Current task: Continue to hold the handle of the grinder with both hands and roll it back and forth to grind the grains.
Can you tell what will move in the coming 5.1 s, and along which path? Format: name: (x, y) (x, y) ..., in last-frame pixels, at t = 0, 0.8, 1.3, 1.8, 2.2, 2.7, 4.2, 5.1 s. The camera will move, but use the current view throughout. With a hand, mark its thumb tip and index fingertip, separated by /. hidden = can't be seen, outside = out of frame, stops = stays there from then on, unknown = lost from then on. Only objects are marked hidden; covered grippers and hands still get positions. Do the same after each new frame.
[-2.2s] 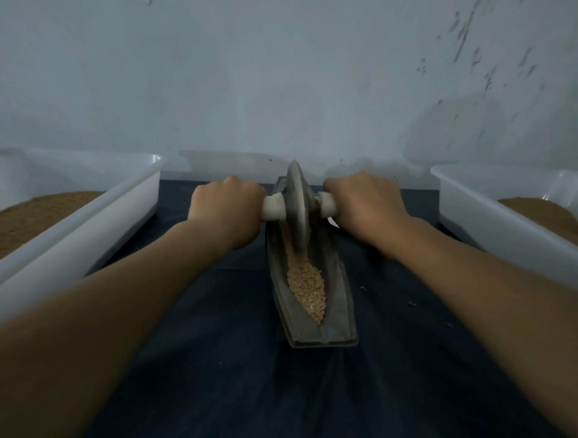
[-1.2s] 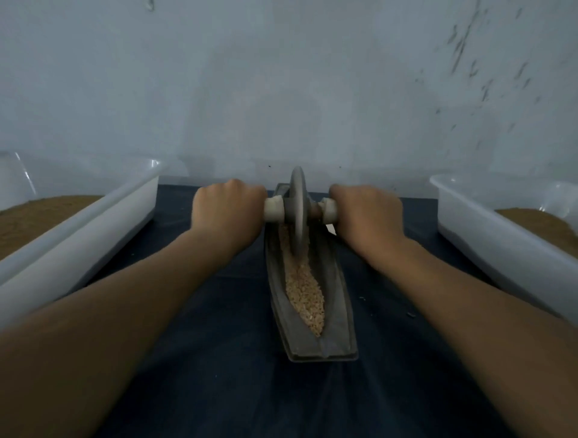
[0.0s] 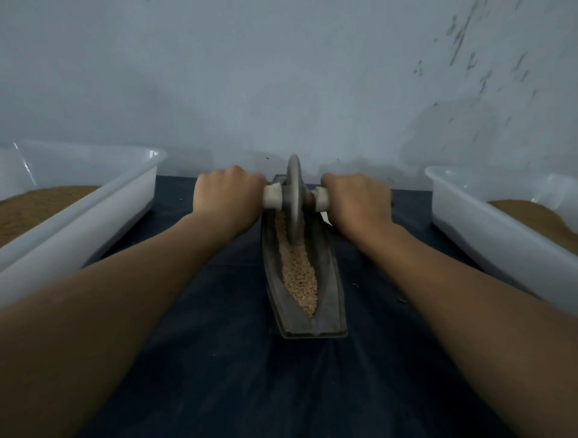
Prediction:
metal grinding wheel with handles: (294, 198) (307, 236) (294, 209) (293, 192) (290, 194) (300, 220) (303, 205) (300, 229)
left hand: (251, 192)/(253, 190) (235, 235)/(239, 222) (248, 214)/(249, 208) (255, 195)/(254, 190) (248, 198)/(248, 193) (245, 215)/(246, 210) (251, 191)/(253, 190) (238, 237)/(240, 231)
right hand: (333, 200)/(329, 192) (357, 248)/(354, 234) (339, 217)/(336, 207) (335, 192)/(329, 185) (336, 193)/(332, 187) (343, 223)/(342, 213) (330, 217)/(334, 212) (357, 235)/(355, 224)

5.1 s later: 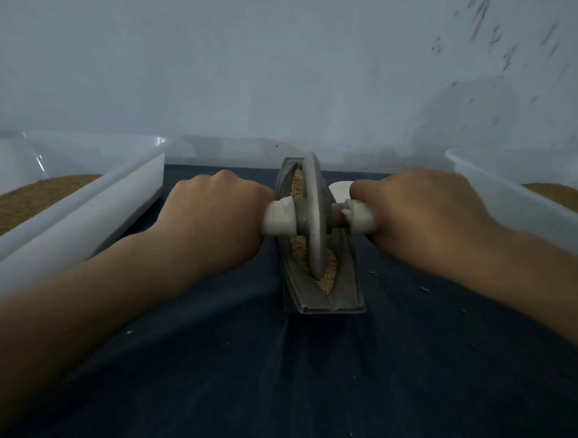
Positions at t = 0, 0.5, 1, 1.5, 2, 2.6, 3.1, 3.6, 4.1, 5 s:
metal grinding wheel with handles: (314, 215) (317, 216) (310, 214) (305, 204) (309, 196) (323, 218) (309, 200) (309, 187) (306, 177) (308, 211)
left hand: (250, 225)/(252, 217) (247, 221)/(250, 212) (253, 216)/(254, 214) (255, 209)/(257, 205) (262, 197)/(263, 193) (252, 213)/(249, 211) (256, 198)/(256, 198) (258, 185)/(260, 182) (260, 180)/(261, 175) (251, 219)/(254, 212)
right hand: (375, 221)/(374, 208) (366, 224)/(368, 215) (362, 217)/(362, 205) (350, 205)/(352, 195) (349, 203)/(355, 196) (379, 227)/(379, 215) (359, 204)/(361, 194) (355, 189)/(353, 183) (355, 178)/(350, 176) (366, 210)/(361, 199)

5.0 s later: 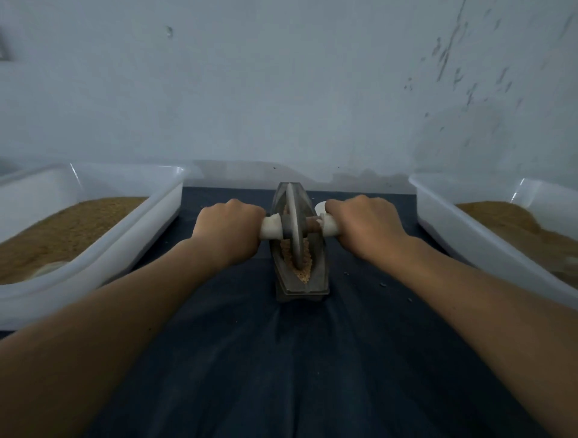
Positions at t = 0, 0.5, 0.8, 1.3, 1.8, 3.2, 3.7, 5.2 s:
metal grinding wheel with handles: (296, 226) (301, 215) (298, 209) (299, 228) (296, 217) (299, 226) (297, 218) (303, 230)
left hand: (252, 232)/(255, 227) (259, 209)/(262, 207) (258, 209)/(262, 207) (253, 228)/(256, 226) (254, 220)/(256, 217) (250, 229)/(250, 225) (255, 217)/(256, 214) (239, 234)/(245, 228)
right hand: (341, 225)/(336, 216) (335, 219)/(338, 212) (332, 213)/(334, 207) (357, 236)/(345, 229) (340, 217)/(335, 214) (346, 228)/(343, 224) (333, 217)/(331, 208) (347, 233)/(344, 224)

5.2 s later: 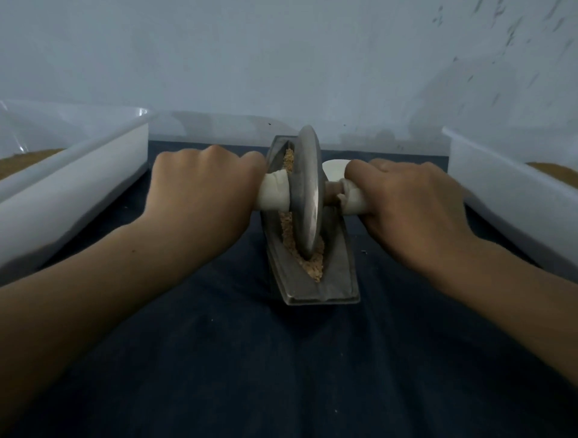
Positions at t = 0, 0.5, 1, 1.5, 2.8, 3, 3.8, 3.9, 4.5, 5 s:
metal grinding wheel with handles: (308, 191) (308, 194) (304, 186) (299, 175) (302, 188) (309, 196) (301, 162) (301, 178) (298, 178) (308, 159)
left hand: (220, 196)/(226, 186) (216, 198)/(218, 189) (229, 195)/(231, 183) (241, 174)/(242, 172) (236, 194)/(235, 186) (230, 192)/(230, 186) (248, 162)/(248, 159) (242, 176)/(242, 172) (241, 180)/(239, 174) (253, 152)/(252, 151)
right hand: (366, 197)/(363, 184) (371, 204)/(368, 190) (361, 198)/(360, 183) (348, 179)/(346, 165) (362, 198)/(363, 186) (365, 197)/(364, 183) (337, 168)/(338, 161) (344, 178)/(348, 174) (347, 182)/(348, 169) (337, 174)/(343, 168)

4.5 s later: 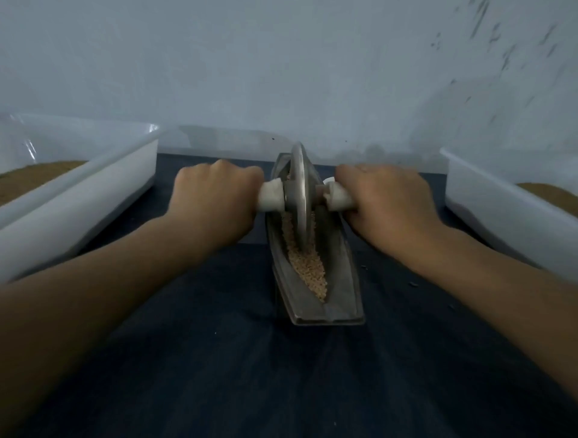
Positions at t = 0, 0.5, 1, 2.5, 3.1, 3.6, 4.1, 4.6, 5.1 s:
metal grinding wheel with handles: (301, 195) (311, 177) (299, 175) (314, 216) (318, 211) (306, 213) (302, 186) (298, 171) (297, 170)
left hand: (246, 195)/(244, 190) (258, 169)/(257, 168) (256, 174)/(253, 170) (234, 210)/(237, 201) (231, 208)/(237, 197) (237, 225)/(238, 214) (251, 189)/(252, 182) (256, 171)/(258, 166) (251, 171)/(253, 167)
right hand: (348, 200)/(349, 187) (338, 190)/(344, 185) (341, 178)/(338, 171) (367, 225)/(371, 212) (365, 225)/(369, 209) (366, 220)/(369, 208) (348, 198)/(346, 190) (341, 175)/(335, 169) (342, 174)/(337, 166)

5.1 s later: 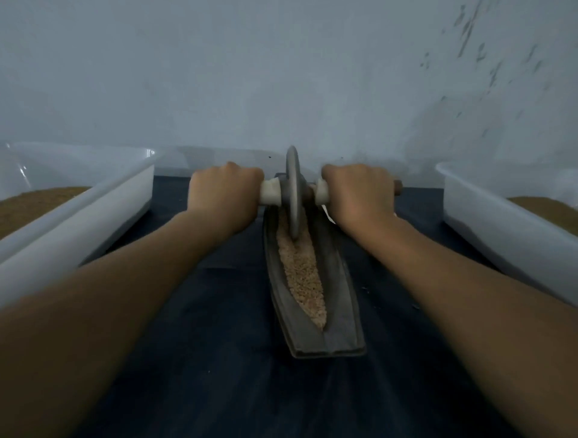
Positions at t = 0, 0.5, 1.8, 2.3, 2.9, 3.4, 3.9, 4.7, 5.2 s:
metal grinding wheel with handles: (294, 191) (301, 206) (294, 192) (297, 197) (299, 192) (306, 223) (302, 222) (304, 189) (293, 194)
left hand: (248, 194)/(249, 190) (246, 208)/(247, 202) (251, 200)/(249, 192) (248, 199)/(245, 193) (247, 195)/(247, 189) (240, 219)/(241, 212) (238, 228)/(239, 224) (248, 184)/(254, 179) (247, 199)/(248, 195)
right hand: (339, 194)/(334, 187) (343, 212)/(342, 207) (338, 193)/(333, 186) (342, 201)/(341, 196) (344, 199)/(341, 193) (360, 218)/(356, 211) (361, 231)/(361, 222) (345, 201)/(338, 199) (339, 198)/(337, 194)

